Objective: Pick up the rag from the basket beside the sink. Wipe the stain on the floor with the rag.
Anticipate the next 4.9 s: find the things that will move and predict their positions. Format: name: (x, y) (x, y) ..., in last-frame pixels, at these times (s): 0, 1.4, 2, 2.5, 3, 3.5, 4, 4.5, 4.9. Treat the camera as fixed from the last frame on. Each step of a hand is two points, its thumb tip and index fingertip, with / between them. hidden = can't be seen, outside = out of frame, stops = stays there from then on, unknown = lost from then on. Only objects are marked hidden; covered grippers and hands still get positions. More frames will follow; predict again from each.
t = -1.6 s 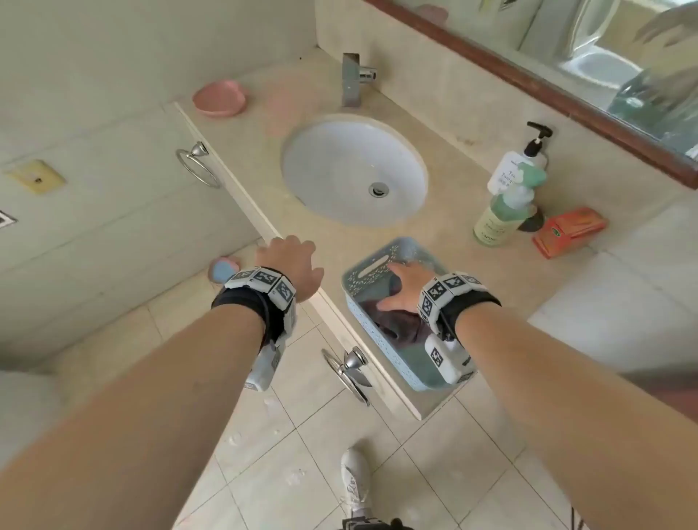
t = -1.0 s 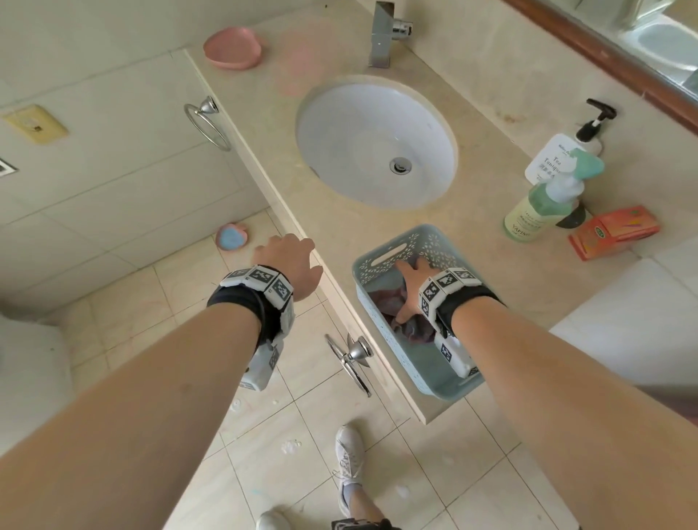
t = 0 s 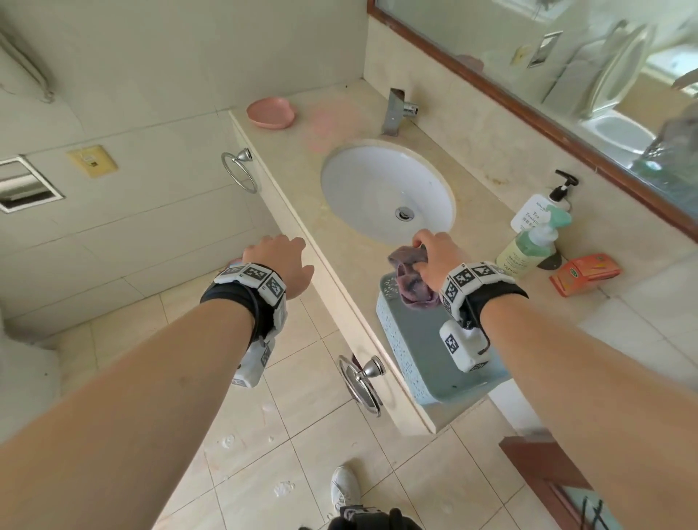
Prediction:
purple-gray rag: (412, 276) (28, 310) (71, 256) (90, 282) (182, 341) (212, 359) (209, 358) (209, 356) (213, 353)
left hand: (310, 262)/(300, 246) outside outside outside (120, 382)/(115, 379) (175, 387)/(170, 381) (187, 381)/(181, 373) (195, 376)/(187, 367) (199, 378)/(188, 367)
right hand: (422, 263)/(415, 249) (32, 282)/(30, 282) (59, 272)/(70, 241) (68, 294)/(94, 268) (167, 351)/(181, 333) (202, 365)/(211, 351) (202, 363)/(207, 351) (206, 358)/(208, 351) (209, 360)/(211, 353)

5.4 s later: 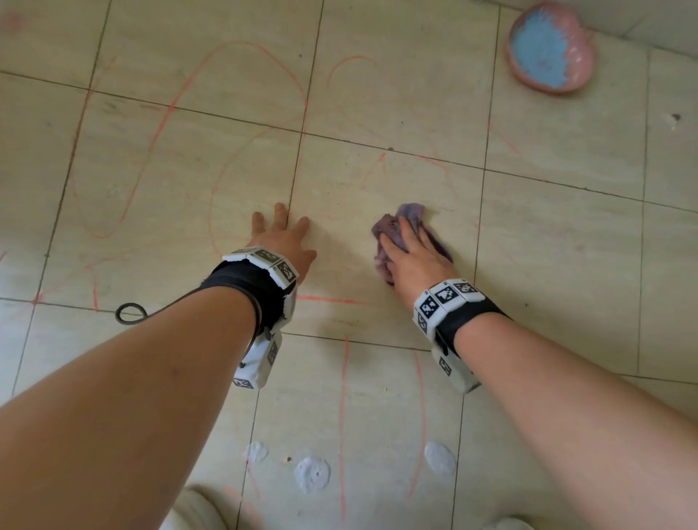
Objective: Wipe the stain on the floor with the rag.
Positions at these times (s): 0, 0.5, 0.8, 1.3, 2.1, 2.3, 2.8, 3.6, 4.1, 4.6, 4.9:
purple-gray rag: (405, 237) (402, 246) (400, 214) (428, 210) (406, 234) (468, 232) (470, 220) (403, 143) (429, 151) (453, 179) (470, 264)
left hand: (312, 249)/(305, 216) (308, 242)/(304, 212) (309, 244)/(305, 212) (317, 246)/(308, 210) (335, 244)/(319, 205) (341, 246)/(321, 205) (332, 236)/(305, 188) (331, 239)/(307, 186) (331, 239)/(309, 186) (331, 237)/(308, 183) (360, 228)/(337, 180)
right hand: (382, 264)/(378, 233) (381, 265)/(375, 236) (372, 238)/(370, 203) (400, 231)/(402, 201) (383, 261)/(378, 228) (438, 243)/(444, 219) (445, 238)/(449, 206) (366, 169)/(370, 139) (389, 174)/(398, 145) (414, 197)/(423, 172) (440, 288)/(440, 259)

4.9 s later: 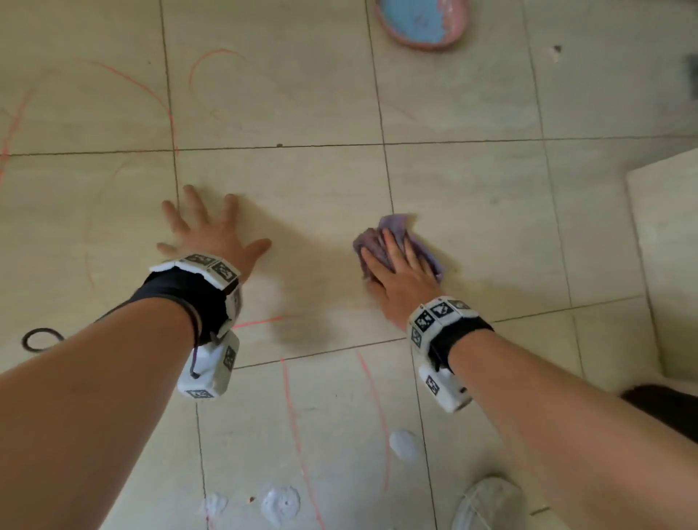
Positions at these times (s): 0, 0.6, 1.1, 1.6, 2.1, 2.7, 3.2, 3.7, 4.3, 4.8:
purple-gray rag: (393, 246) (484, 235) (495, 238) (511, 246) (505, 299) (484, 257) (436, 249) (463, 286) (342, 298) (323, 273)
left hand: (270, 238)/(231, 193) (343, 235)/(315, 184) (344, 234)/(315, 182) (344, 234)/(314, 183) (343, 236)/(317, 186) (332, 235)/(315, 187) (332, 235)/(314, 185) (316, 239)/(308, 196) (246, 251)/(242, 206) (255, 251)/(245, 206)
right hand: (368, 278)/(363, 247) (449, 247)/(454, 227) (456, 251)/(467, 224) (473, 258)/(484, 233) (468, 313)/(478, 284) (447, 276)/(457, 246) (404, 278)/(405, 246) (419, 296)/(439, 266) (305, 334)/(312, 295) (286, 319)/(288, 278)

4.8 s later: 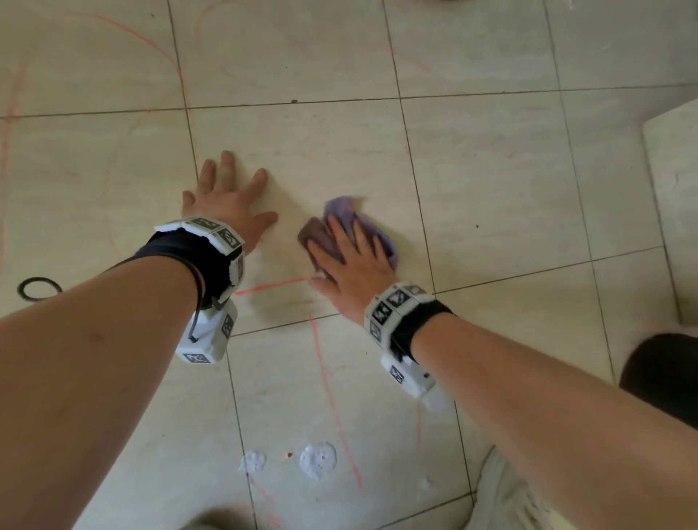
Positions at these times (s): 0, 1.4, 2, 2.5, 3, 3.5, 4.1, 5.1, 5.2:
purple-gray rag: (345, 233) (424, 128) (435, 101) (410, 110) (443, 119) (410, 112) (389, 108) stops
left hand: (275, 212)/(261, 166) (337, 173)/(282, 123) (343, 162)/(279, 111) (343, 160)/(278, 110) (344, 160)/(277, 107) (344, 159)/(278, 109) (345, 159)/(276, 108) (330, 172)/(252, 116) (332, 177)/(253, 113)
right hand: (311, 280)/(309, 240) (380, 154)/(394, 122) (395, 130)/(405, 99) (377, 148)/(380, 109) (405, 149)/(413, 114) (373, 144)/(380, 108) (351, 142)/(359, 105) stops

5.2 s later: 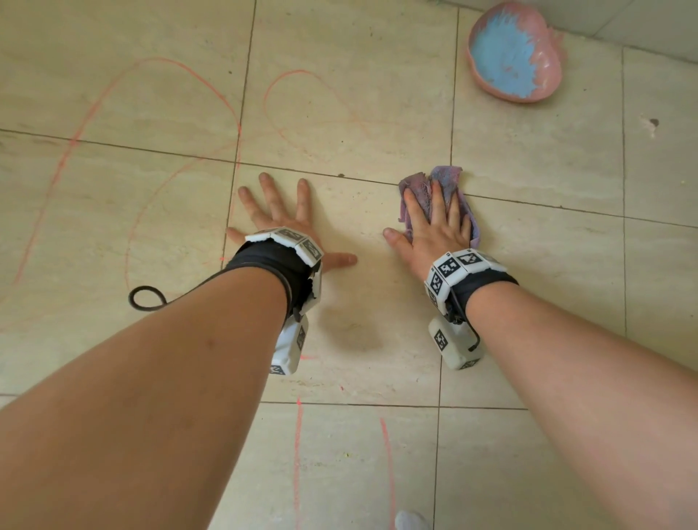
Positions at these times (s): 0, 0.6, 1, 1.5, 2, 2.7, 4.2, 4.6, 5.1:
purple-gray rag: (436, 199) (429, 139) (405, 166) (386, 162) (385, 161) (422, 186) (215, 348) (160, 371) (226, 297)
left hand: (360, 258)/(299, 178) (356, 257)/(298, 174) (356, 255)/(298, 172) (357, 253)/(299, 172) (356, 251)/(298, 172) (346, 272)/(304, 205) (142, 446)/(14, 447) (143, 442)/(26, 443) (167, 424)/(49, 420)
right hand: (386, 229)/(407, 189) (381, 157)/(404, 132) (373, 197)/(374, 163) (357, 195)/(352, 163) (352, 192)/(353, 159) (380, 211)/(394, 178) (213, 404)/(193, 363) (155, 435)/(138, 391) (198, 351)/(194, 307)

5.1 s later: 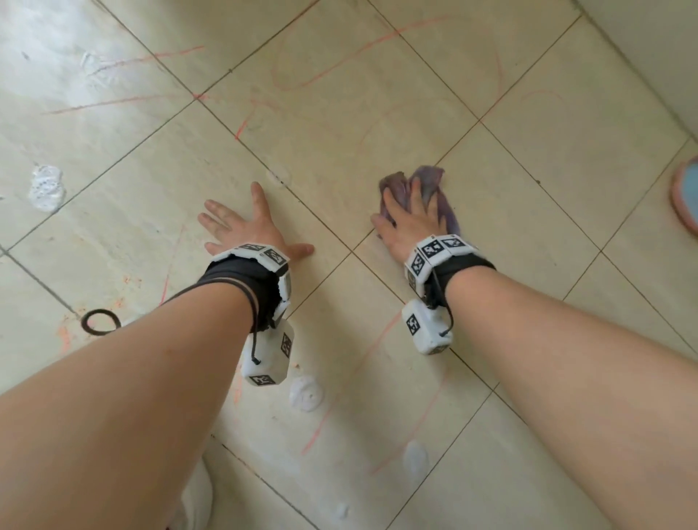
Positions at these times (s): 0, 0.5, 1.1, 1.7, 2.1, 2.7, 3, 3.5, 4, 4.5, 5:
purple-gray rag: (417, 197) (349, 181) (364, 110) (360, 122) (327, 183) (268, 172) (358, 153) (373, 180) (422, 164) (454, 138) (451, 138)
left hand: (310, 249)/(251, 184) (279, 234)/(210, 167) (271, 237)/(196, 170) (272, 239)/(199, 170) (272, 239)/(198, 170) (259, 244)/(196, 173) (257, 245)/(196, 173) (283, 219)/(233, 160) (341, 203)/(313, 139) (400, 176)/(375, 106) (403, 175)/(378, 104)
right hand: (372, 217)/(381, 189) (311, 208)/(318, 180) (317, 130)/(333, 115) (331, 156)/(331, 133) (309, 219)/(297, 196) (250, 213)/(234, 192) (332, 184)/(327, 157) (344, 217)/(341, 183) (385, 191)/(392, 159) (415, 155)/(424, 127) (420, 154)/(425, 128)

